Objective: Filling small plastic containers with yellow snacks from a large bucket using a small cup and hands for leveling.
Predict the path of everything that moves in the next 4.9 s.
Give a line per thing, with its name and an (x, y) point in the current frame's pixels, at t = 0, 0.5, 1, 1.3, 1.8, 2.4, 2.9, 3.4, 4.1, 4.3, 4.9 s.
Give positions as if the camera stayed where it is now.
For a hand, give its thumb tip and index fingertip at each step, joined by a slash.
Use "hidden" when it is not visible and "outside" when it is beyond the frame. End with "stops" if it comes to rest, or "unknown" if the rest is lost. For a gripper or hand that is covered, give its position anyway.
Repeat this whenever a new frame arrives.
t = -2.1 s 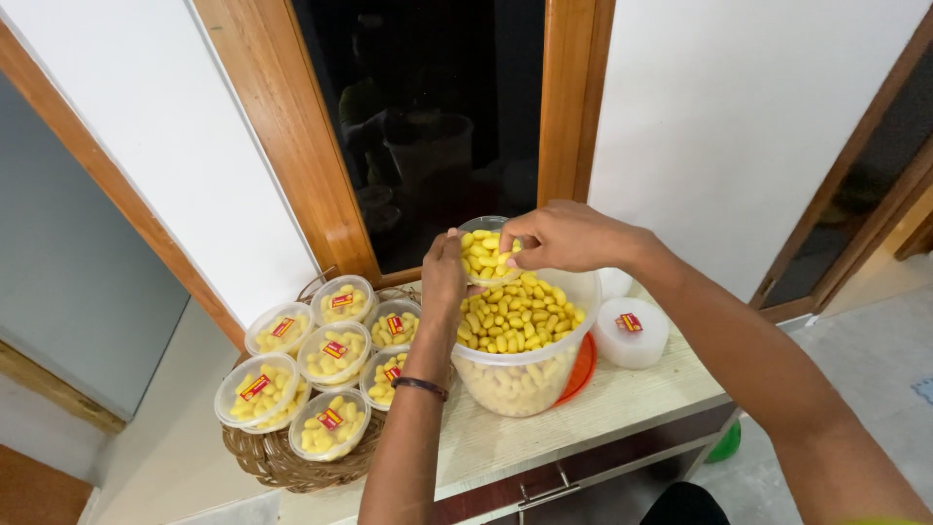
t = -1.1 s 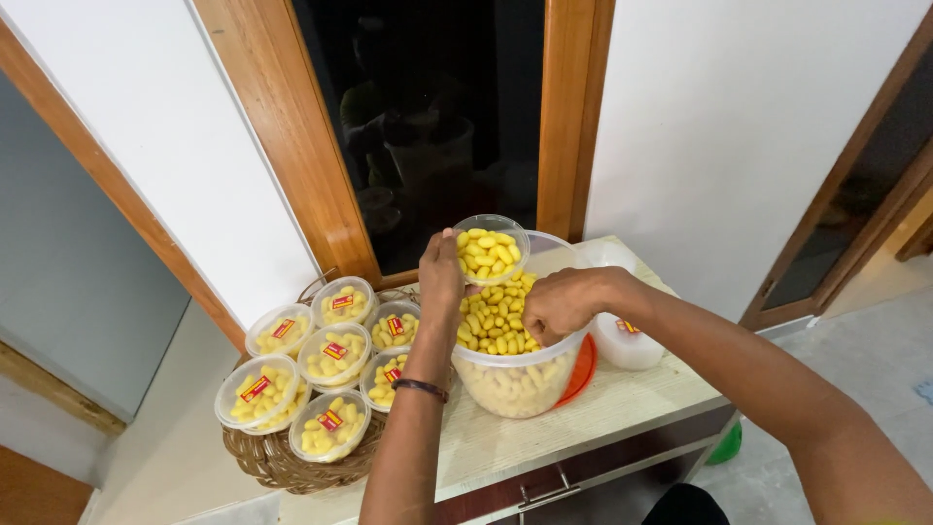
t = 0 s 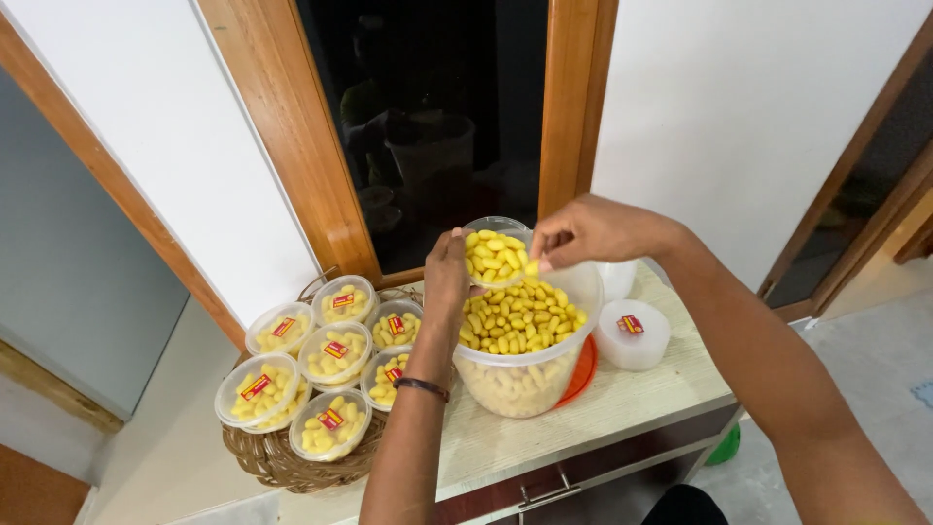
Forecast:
right hand: (542, 269)/(540, 265) (517, 223)/(514, 224) (541, 345)/(544, 335) (539, 347)/(548, 338) (524, 250)/(523, 250) (623, 293)/(630, 271) (616, 350)/(621, 307) (618, 345)/(620, 305) (614, 347)/(619, 310) (616, 348)/(619, 310) (620, 335)/(616, 318)

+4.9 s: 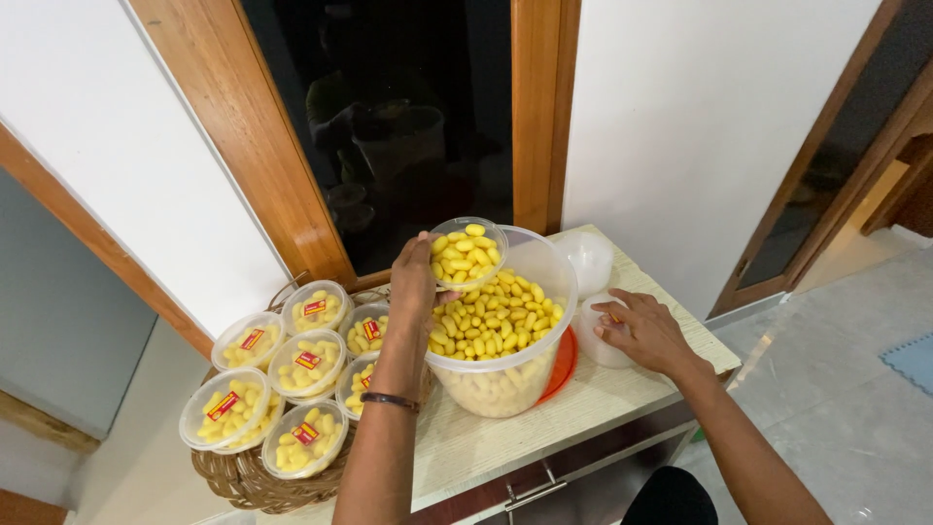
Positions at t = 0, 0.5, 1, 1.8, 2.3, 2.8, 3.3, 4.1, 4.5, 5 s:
small clear plastic container: (465, 254) (468, 252) (464, 258) (462, 253) (467, 255) (469, 246) (464, 261) (465, 265) (458, 258) (395, 238)
clear lid with red label: (606, 319) (629, 284) (471, 244) (458, 246) (466, 246) (468, 237) (462, 255) (464, 259) (456, 253) (392, 233)
left hand: (421, 238)/(442, 239) (423, 236)/(444, 239) (423, 231)/(440, 236) (430, 231)/(442, 234) (432, 232)/(444, 234) (435, 227)/(433, 234) (434, 240)/(440, 239) (435, 234)/(448, 243) (419, 231)/(436, 242) (355, 217)/(371, 225)
right hand: (598, 329)/(594, 311) (614, 307)/(611, 271) (459, 287)/(455, 238) (458, 226)/(448, 203) (475, 224)/(464, 214) (488, 215)/(470, 199) (472, 205)/(468, 223) (472, 217)/(468, 237) (512, 202)/(497, 189) (489, 280)/(471, 253)

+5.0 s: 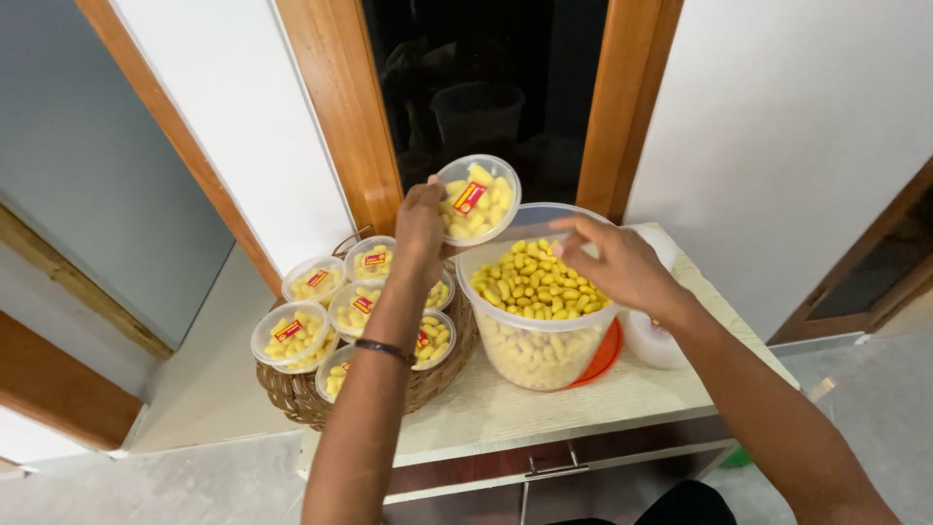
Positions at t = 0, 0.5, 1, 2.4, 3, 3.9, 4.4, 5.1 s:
small clear plastic container: (475, 203) (343, 353) (346, 356) (357, 354) stops
clear lid with red label: (474, 197) (340, 345) (343, 350) (354, 347) stops
small clear plastic container: (655, 246) (655, 246) (655, 246) (655, 246) (655, 246) (649, 243) (571, 183) (523, 192)
left hand: (438, 177)/(450, 188) (314, 322)/(320, 323) (314, 343)/(316, 334) (243, 343)/(220, 326) (548, 208)/(543, 189) (517, 206)/(529, 205) (510, 186)/(512, 197) (492, 211)/(477, 191)
right hand: (561, 258)/(546, 229) (565, 288)/(554, 280) (565, 284)/(552, 279) (564, 286)/(557, 289) (662, 216)/(657, 200) (657, 238)/(652, 242) (588, 206)/(593, 205) (548, 282)/(539, 271)

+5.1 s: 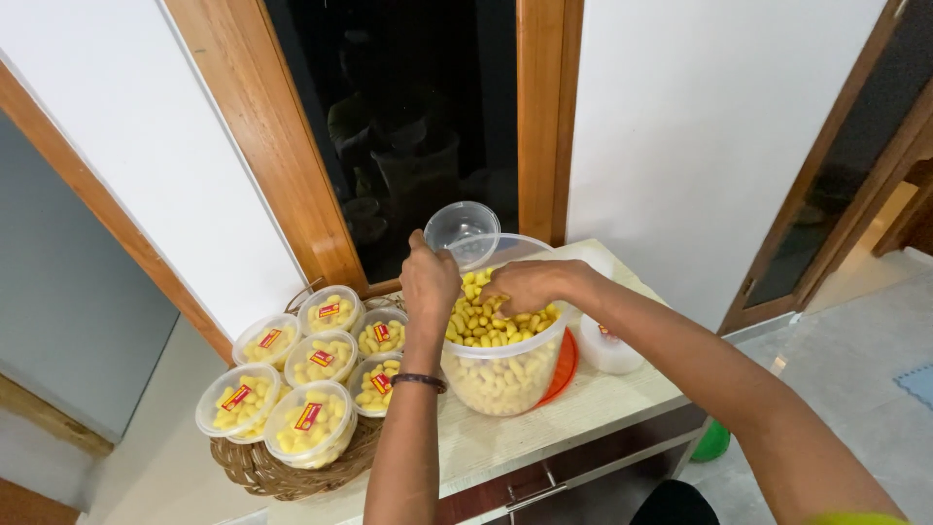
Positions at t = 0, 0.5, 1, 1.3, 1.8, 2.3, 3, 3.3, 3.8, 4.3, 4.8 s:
small clear plastic container: (462, 235) (465, 250) (470, 256) (475, 258) (485, 270) (487, 261) (491, 273) stops
left hand: (436, 255)/(420, 238) (440, 262)/(420, 243) (444, 265)/(429, 245) (450, 266)/(439, 246) (459, 273)/(457, 249) (451, 269)/(450, 249) (460, 273)/(461, 252) stops
right hand: (498, 317)/(489, 307) (504, 331)/(501, 320) (510, 325)/(503, 324) (509, 303)/(500, 302) (483, 269)/(477, 263) (514, 333)/(508, 337) (496, 272)/(493, 266) (500, 275)/(495, 271) (491, 344)/(498, 344) (489, 339)/(496, 342) (490, 267)/(491, 268)

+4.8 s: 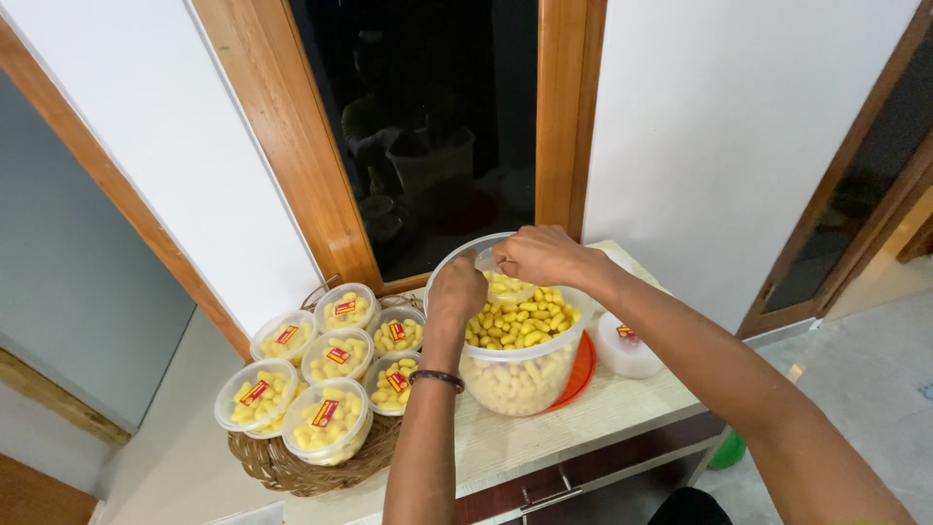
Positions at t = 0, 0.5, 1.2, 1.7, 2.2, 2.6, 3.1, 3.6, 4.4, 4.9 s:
small clear plastic container: (503, 276) (505, 271) (505, 269) (504, 272) (505, 268) (503, 269) (502, 276) (500, 271) (500, 288) (504, 296)
left hand: (473, 273)/(474, 254) (473, 272)/(472, 253) (470, 272)/(470, 253) (470, 274)/(468, 254) (470, 271)/(469, 251) (468, 272)/(467, 253) (473, 273)/(473, 253) (467, 266)/(469, 250) (431, 333)/(442, 310) (452, 329)/(449, 322)
right hand: (502, 270)/(503, 271) (520, 345)/(521, 348) (532, 343)/(535, 339) (523, 262)/(520, 262) (554, 339)/(564, 332) (562, 342)/(564, 326) (522, 266)/(518, 266) (530, 295)/(522, 289) (540, 305)/(537, 302) (534, 316)/(528, 312)

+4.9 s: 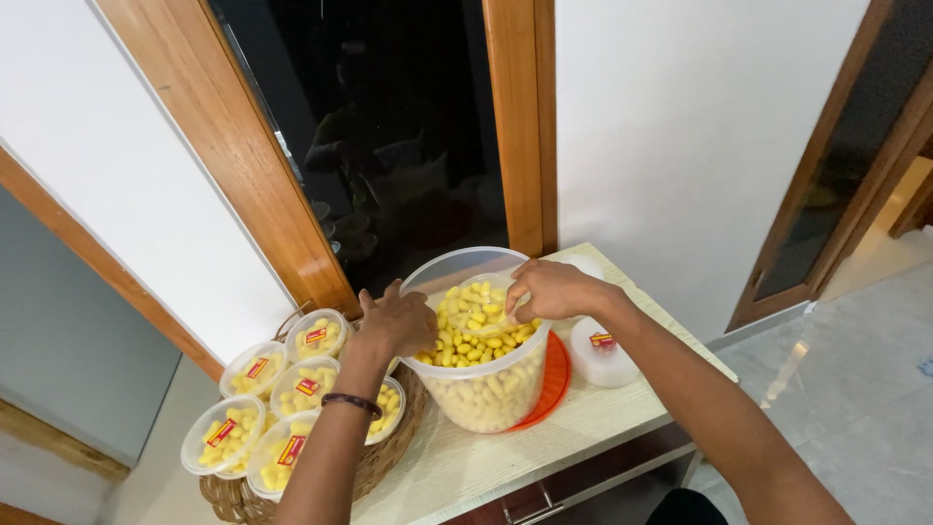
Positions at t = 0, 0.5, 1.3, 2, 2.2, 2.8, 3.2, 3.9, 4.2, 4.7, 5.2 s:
left hand: (437, 340)/(435, 332) (446, 308)/(432, 302) (438, 311)/(436, 307) (451, 293)/(457, 276) (463, 292)/(476, 279) (437, 301)/(437, 296) (427, 295)/(430, 294) (427, 275)/(432, 275) (438, 311)/(435, 308) (434, 301)/(432, 294) (492, 303)/(489, 296)

